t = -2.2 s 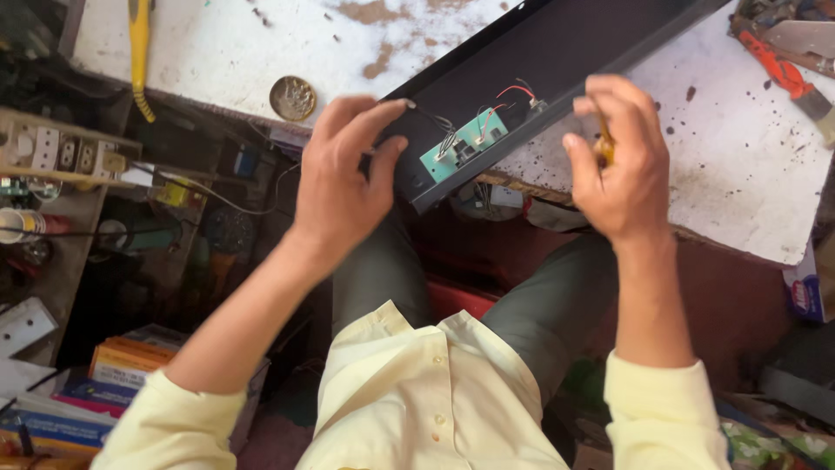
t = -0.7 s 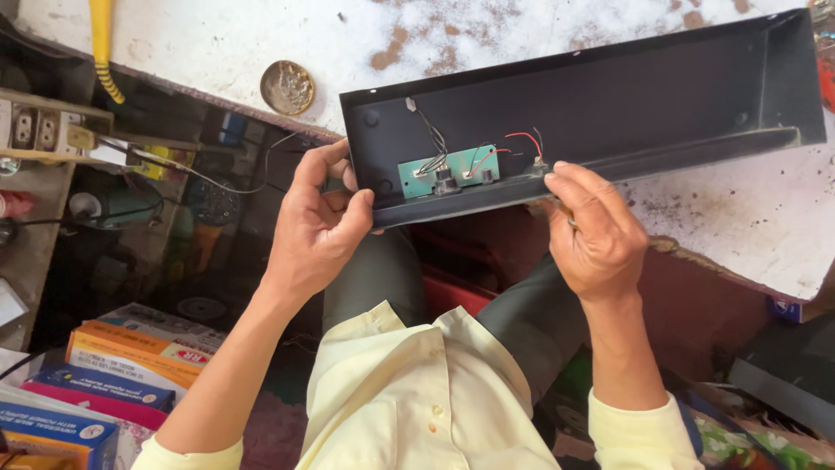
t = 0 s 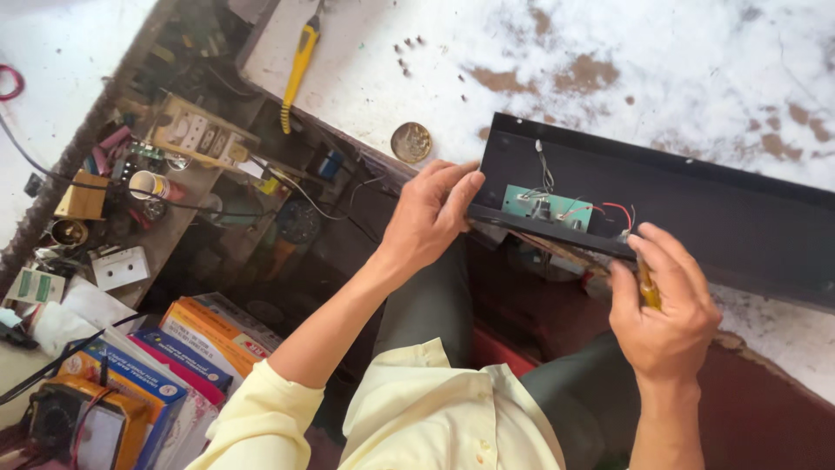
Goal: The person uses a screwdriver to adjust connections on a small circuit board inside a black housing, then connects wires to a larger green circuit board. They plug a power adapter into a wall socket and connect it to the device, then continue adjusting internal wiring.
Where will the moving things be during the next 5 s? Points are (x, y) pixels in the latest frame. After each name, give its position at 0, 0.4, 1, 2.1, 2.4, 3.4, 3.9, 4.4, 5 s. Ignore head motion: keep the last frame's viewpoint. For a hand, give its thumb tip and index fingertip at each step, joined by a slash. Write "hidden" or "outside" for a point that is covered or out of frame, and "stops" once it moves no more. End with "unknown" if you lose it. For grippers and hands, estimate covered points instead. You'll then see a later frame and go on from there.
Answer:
yellow-handled screwdriver: (647, 285) (730, 311) (773, 274) (664, 205) (632, 205) (622, 191) (619, 184) (601, 187) (600, 186)
left hand: (476, 184)/(480, 170) (449, 57)/(443, 55) (472, 62)/(477, 58) (575, 201)/(578, 180) (566, 174)/(565, 175) (569, 168)/(579, 175) (567, 181)/(578, 180) (570, 186)/(573, 176) (561, 183)/(567, 175)
right hand: (625, 268)/(638, 246) (695, 277)/(692, 269) (739, 273)/(750, 260) (634, 207)/(631, 201) (609, 207)/(611, 199) (600, 202)/(605, 196) (600, 198)/(604, 191) (593, 201)/(606, 191) (591, 198)/(596, 191)

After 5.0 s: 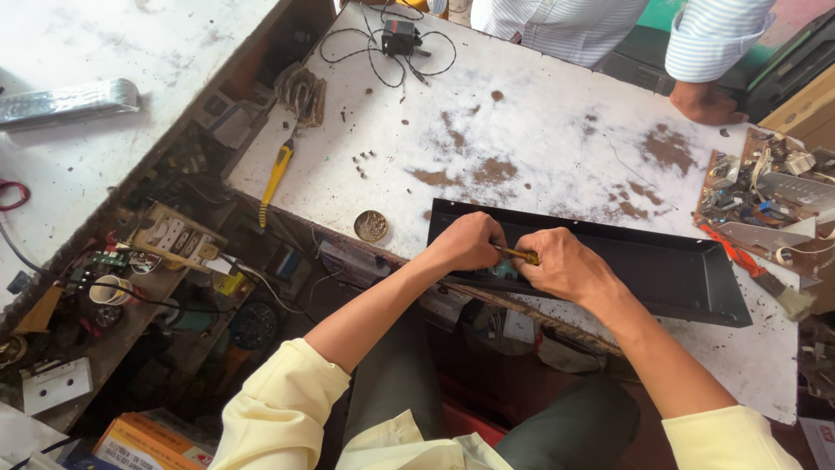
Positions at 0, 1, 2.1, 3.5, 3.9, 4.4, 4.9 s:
yellow-handled screwdriver: (521, 255) (565, 233) (551, 260) (541, 250) (526, 252) (525, 262) (523, 252)
left hand: (494, 258)/(498, 252) (494, 263)/(508, 254) (495, 263)/(522, 260) (483, 234)/(499, 223) (425, 236)/(433, 225) (387, 253)/(389, 244) (408, 198)/(403, 191)
right hand: (516, 264)/(519, 259) (547, 241)/(548, 221) (527, 260)/(547, 228) (542, 248)/(550, 222) (533, 249)/(541, 234) (535, 249)/(558, 257) (531, 241)/(541, 248)

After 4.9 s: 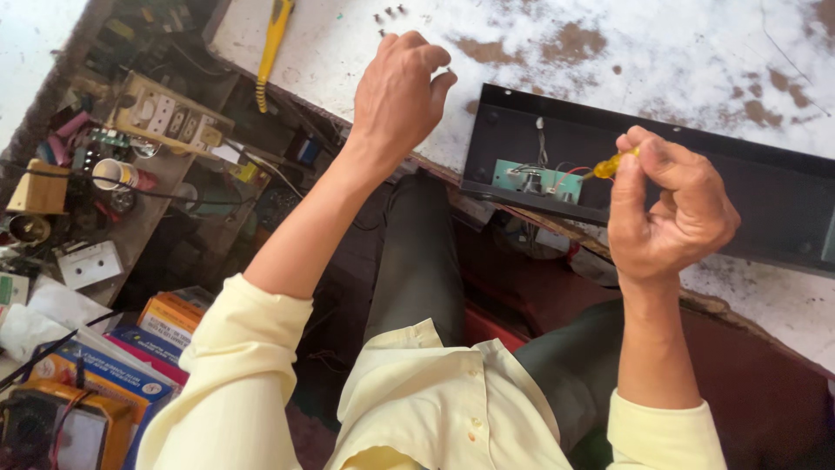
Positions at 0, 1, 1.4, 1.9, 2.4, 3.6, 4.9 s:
yellow-handled screwdriver: (608, 167) (611, 173) (614, 166) (606, 168) (600, 164) (645, 186) (534, 170)
left hand: (447, 71)/(441, 60) (435, 114)/(432, 112) (441, 154)/(443, 146) (445, 164)/(448, 159) (436, 172)/(438, 165) (476, 253)/(475, 232) (470, 239)/(461, 223)
right hand: (623, 152)/(637, 165) (623, 151)/(656, 171) (628, 151)/(660, 168) (624, 147)/(651, 162) (611, 149)/(643, 161) (586, 179)/(585, 158) (511, 178)/(510, 173)

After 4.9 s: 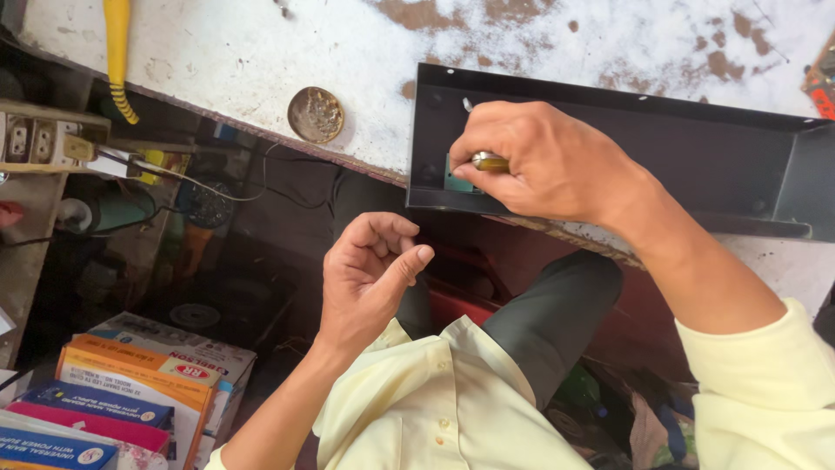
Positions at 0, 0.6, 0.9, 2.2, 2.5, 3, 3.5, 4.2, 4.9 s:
black metal housing with circuit board: (626, 154) (626, 154) (626, 154) (626, 154) (626, 154) (606, 156) (610, 153) (619, 153) (642, 156)
yellow-handled screwdriver: (488, 162) (459, 173) (460, 166) (469, 165) (473, 154) (516, 172) (496, 170) (471, 162) hidden
left hand: (426, 252)/(413, 233) (422, 248)/(411, 232) (415, 243)/(404, 227) (396, 237)/(384, 224) (394, 236)/(382, 223) (412, 227)/(396, 195) (417, 229)/(406, 191) (416, 230)/(402, 187) (425, 231)/(404, 173)
right hand: (462, 175)/(461, 168) (460, 181)/(459, 175) (456, 175)/(464, 166) (468, 172)/(482, 166) (457, 173)/(459, 165) (517, 174)/(547, 143) (502, 173)/(523, 152) (445, 186)/(473, 122) (457, 138)/(491, 141)

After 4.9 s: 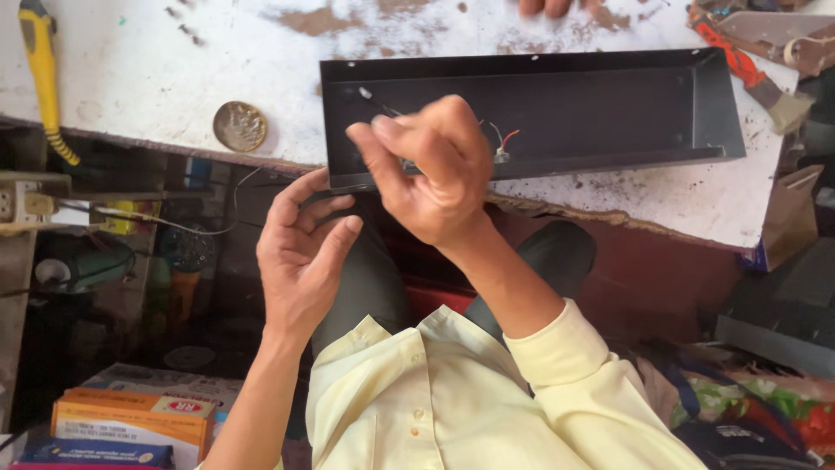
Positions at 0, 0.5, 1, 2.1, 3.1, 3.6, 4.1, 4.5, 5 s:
yellow-handled screwdriver: hidden hidden hidden hidden (327, 189) (209, 9) (251, 8) (224, 9) (224, 9)
left hand: (357, 225)/(328, 174) (355, 221)/(322, 175) (352, 221)/(323, 176) (357, 219)/(323, 171) (318, 192)/(316, 162) (211, 22)/(202, 12) outside/(234, 7) (465, 150)/(448, 120) (455, 129)/(439, 126)
right hand: (355, 128)/(378, 124) (338, 159)/(360, 155) (333, 159)/(364, 154) (355, 170)/(384, 158) (312, 218)/(356, 171) (619, 116)/(623, 123) (540, 131)/(530, 119) (491, 142)/(485, 117) (479, 129)/(480, 120)

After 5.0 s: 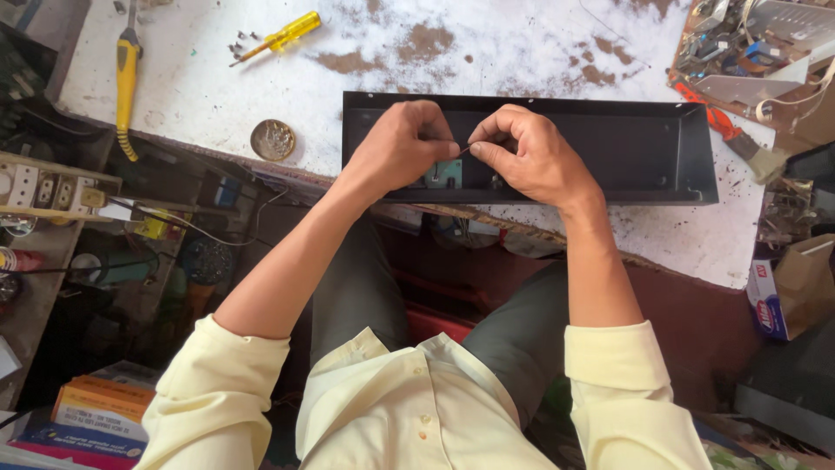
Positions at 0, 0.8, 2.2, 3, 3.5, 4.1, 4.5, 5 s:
left hand: (453, 150)/(440, 148) (455, 143)/(452, 140) (463, 154)/(462, 150) (464, 149)/(461, 148) (463, 149)/(461, 149) (464, 157)/(460, 152) (442, 169)/(446, 167) (445, 170)/(447, 167)
right hand: (473, 151)/(475, 145) (477, 149)/(477, 143) (478, 150)/(479, 151) (486, 147)/(480, 132) (477, 157)/(475, 144) (478, 152)/(479, 140) (495, 154)/(500, 136) (510, 159)/(516, 157)

